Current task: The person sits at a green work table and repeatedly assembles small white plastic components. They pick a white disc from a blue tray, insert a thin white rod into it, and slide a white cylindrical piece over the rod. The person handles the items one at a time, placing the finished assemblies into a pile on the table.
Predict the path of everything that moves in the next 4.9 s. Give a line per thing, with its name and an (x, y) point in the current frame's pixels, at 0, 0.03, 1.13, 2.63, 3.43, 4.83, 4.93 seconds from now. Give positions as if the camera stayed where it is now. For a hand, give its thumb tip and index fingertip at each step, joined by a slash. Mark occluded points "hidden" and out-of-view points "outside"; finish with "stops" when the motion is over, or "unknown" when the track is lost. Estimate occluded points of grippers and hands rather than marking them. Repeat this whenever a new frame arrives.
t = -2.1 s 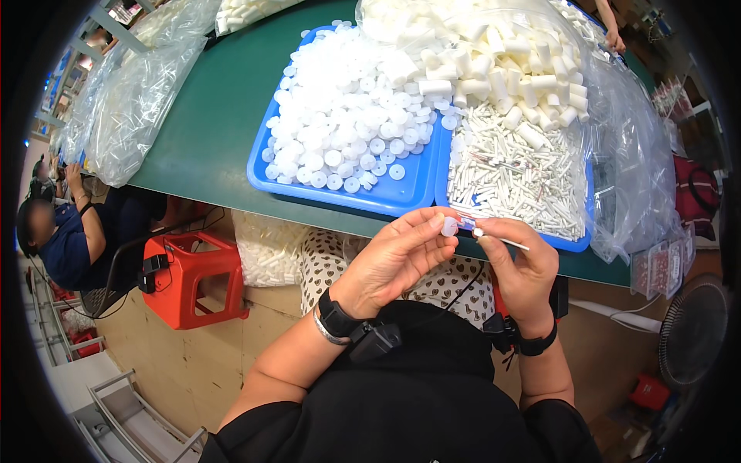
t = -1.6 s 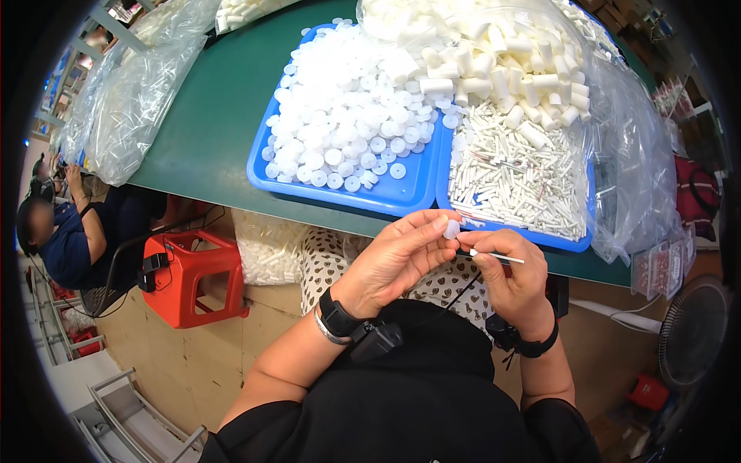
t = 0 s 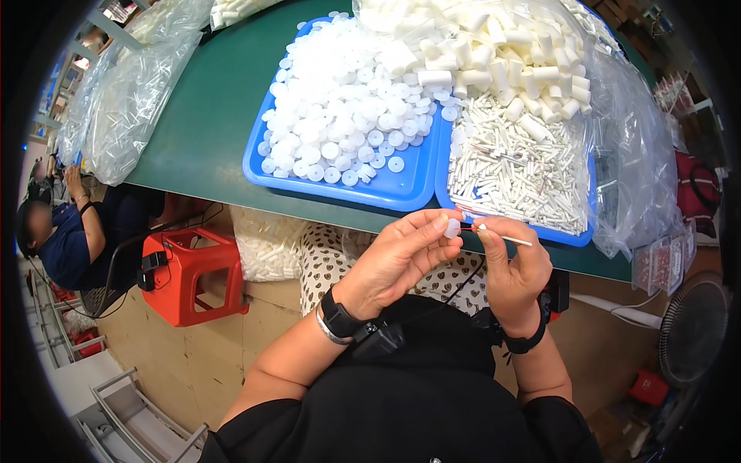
white plastic disc: (453, 228) (453, 228) (446, 222) (459, 234) (457, 225) (429, 205) (439, 213)
thin white rod: (505, 236) (505, 237) (479, 236) (470, 240) (478, 245) (458, 218) (461, 223)
left hand: (440, 218)/(457, 216) (440, 218)/(457, 216) (432, 215)/(448, 209) (448, 227)/(460, 221) (441, 222)/(461, 223) (421, 203)/(435, 192) (431, 212)/(446, 199)
right hand: (478, 233)/(489, 226) (477, 234)/(489, 227) (480, 246)/(488, 238) (484, 248)/(487, 242) (498, 222)/(496, 219) (490, 231)/(495, 227) (484, 233)/(488, 229)

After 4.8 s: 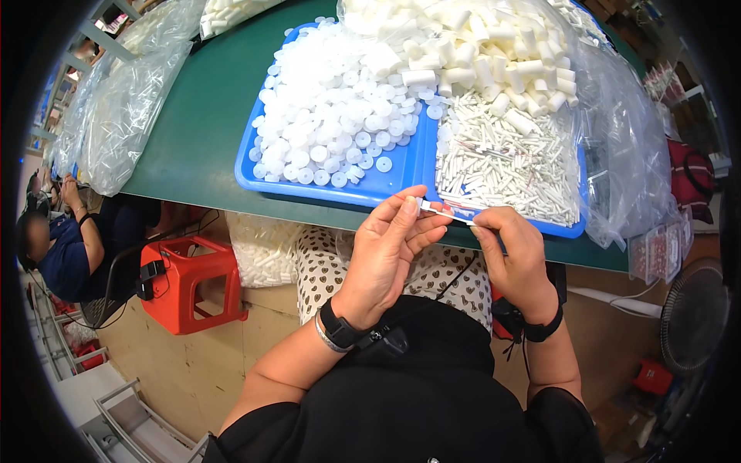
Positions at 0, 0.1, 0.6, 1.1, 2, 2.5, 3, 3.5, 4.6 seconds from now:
white plastic disc: (418, 203) (428, 210) (426, 224) (408, 207) (480, 234) (451, 234) (455, 233) (423, 212) (425, 232)
thin white rod: (447, 214) (450, 219) (448, 239) (434, 228) (493, 256) (465, 258) (462, 247) (459, 236) hidden
white plastic cylinder: hidden hidden hidden (517, 113) (498, 232) (470, 243) (467, 248) (445, 225) (444, 231)
left hand: (409, 201)/(424, 190) (420, 210)/(435, 196) (416, 224)/(435, 210) (395, 201)/(422, 194) (486, 243)/(487, 225) (450, 230)/(459, 228) (450, 228)/(464, 223) (439, 206)/(452, 210) (453, 227)/(452, 213)
right hand: (479, 226)/(484, 222) (474, 228)/(478, 224) (497, 208)/(491, 206) (520, 124)/(524, 115) (506, 213)/(489, 221) (472, 241)/(455, 235) (478, 239)/(471, 236) (603, 186)/(599, 176) (471, 242)/(477, 224)

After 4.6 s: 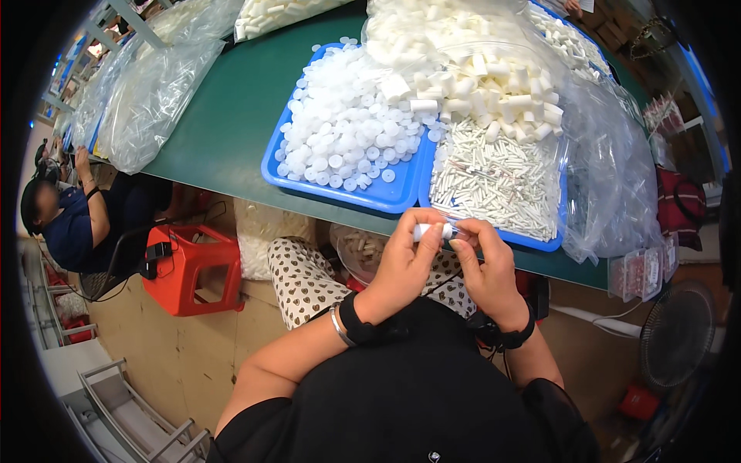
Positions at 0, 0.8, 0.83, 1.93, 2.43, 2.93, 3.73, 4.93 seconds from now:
white plastic cylinder: (432, 233) (438, 240) (438, 241) (419, 240) (402, 270) hidden hidden hidden
white plastic disc: hidden hidden hidden hidden hidden hidden (394, 172) (420, 214)
thin white rod: hidden hidden hidden hidden hidden hidden (487, 185) (445, 222)
left hand: (440, 230)/(440, 219) (427, 223)/(453, 212) (428, 224)/(454, 213) (395, 221)/(424, 214) (393, 253)/(421, 261) (394, 233)/(405, 240) (403, 183)/(401, 168) (413, 209)/(427, 206)
right hand: (454, 244)/(460, 230) (435, 249)/(442, 230) (434, 250)/(440, 231) (417, 240)/(409, 241) (396, 276)/(402, 268) (456, 236)/(458, 228) (487, 192)/(494, 189) (457, 229)/(463, 226)

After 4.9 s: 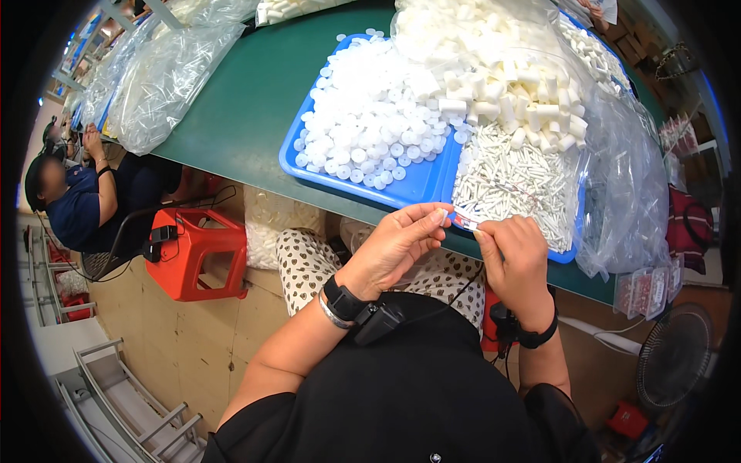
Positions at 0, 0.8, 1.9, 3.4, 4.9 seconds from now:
white plastic disc: (442, 216) (453, 222) (424, 199) (437, 212) (450, 224)
thin white rod: (468, 227) (460, 224) (446, 209) (454, 228) hidden
white plastic cylinder: hidden hidden hidden (520, 128) (460, 236)
left hand: (436, 211)/(449, 208) (447, 222)/(464, 222) (419, 196)/(431, 187) (428, 205)/(443, 202) (446, 221)/(458, 215)
right hand: (479, 235)/(486, 232) (464, 232)/(469, 232) (488, 208)/(487, 205) (527, 147)/(521, 134) (465, 246)/(469, 236)

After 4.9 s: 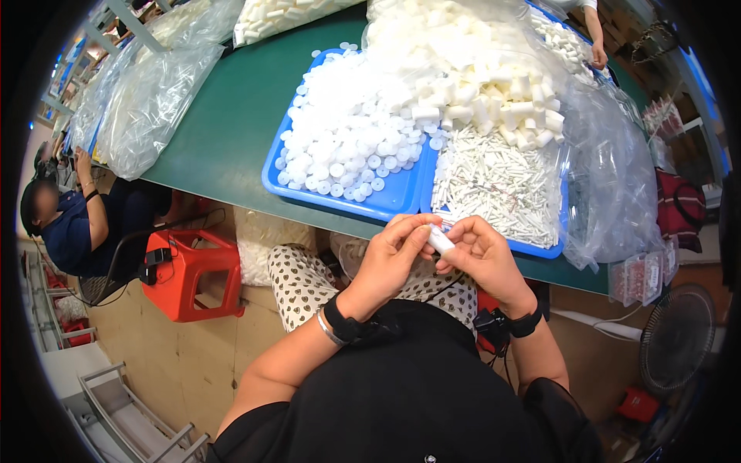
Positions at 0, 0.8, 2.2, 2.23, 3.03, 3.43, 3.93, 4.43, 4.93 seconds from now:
white plastic disc: (431, 229) (423, 245) (412, 246) (414, 248) (417, 247) (412, 240) (410, 235) (406, 237) (386, 262)
white plastic cylinder: (441, 241) (437, 256) (429, 247) (429, 248) (430, 248) (424, 243) (421, 241) (413, 248) (397, 266)
left hand: (426, 227)/(438, 220) (439, 242)/(443, 241) (436, 247)/(437, 239) (440, 252)/(441, 242) (419, 232)/(445, 218) (407, 218)/(433, 205) (398, 219)/(433, 214) (384, 225)/(421, 217) (373, 246)/(396, 260)
right hand: (447, 250)/(450, 240) (581, 188)/(578, 172) (446, 260)/(447, 245) (444, 263)/(445, 248) (427, 256)/(430, 239) (417, 251)/(423, 233) (414, 249)/(420, 235) (422, 241)/(403, 251) (394, 274)/(395, 258)

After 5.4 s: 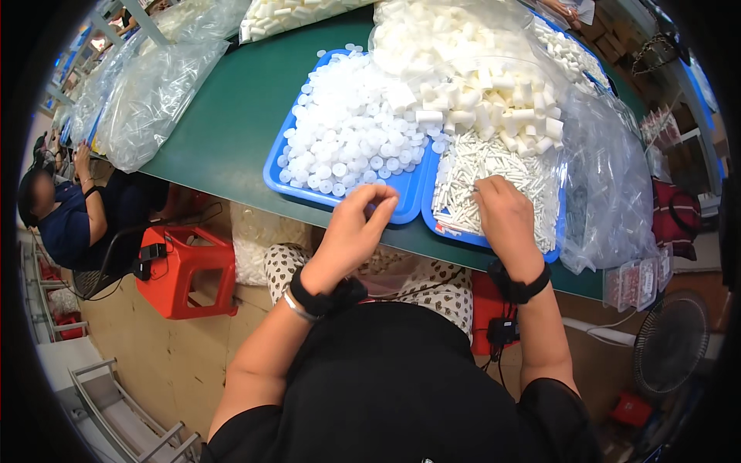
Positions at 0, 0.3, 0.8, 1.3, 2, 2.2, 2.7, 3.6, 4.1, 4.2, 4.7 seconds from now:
white plastic disc: hidden hidden (390, 184) (414, 219) (417, 224) (418, 226) (427, 228) (412, 223) (411, 216) (407, 214) (433, 223)
thin white rod: hidden hidden (468, 219) (445, 235) (441, 237) (446, 236) (434, 231) (433, 233) (434, 225) (432, 223) (444, 229)
left hand: (395, 203)/(392, 201) (380, 194)/(385, 179) (392, 187)/(392, 175) (399, 207)/(422, 213) (405, 215)/(423, 215) (410, 221)/(423, 217) (419, 227)/(436, 226) (402, 216)/(415, 215) (401, 210)/(413, 208) (398, 209)/(411, 207) (429, 228)/(437, 211)
right hand: (480, 197)/(482, 189) (482, 197)/(485, 196) (469, 224)/(473, 218) (451, 245)/(453, 243) (450, 246)/(454, 244) (455, 242)/(460, 241) (440, 238)/(445, 239) (471, 209)/(470, 203) (460, 239)/(462, 233) (460, 238)/(464, 232) (455, 234)/(452, 242)

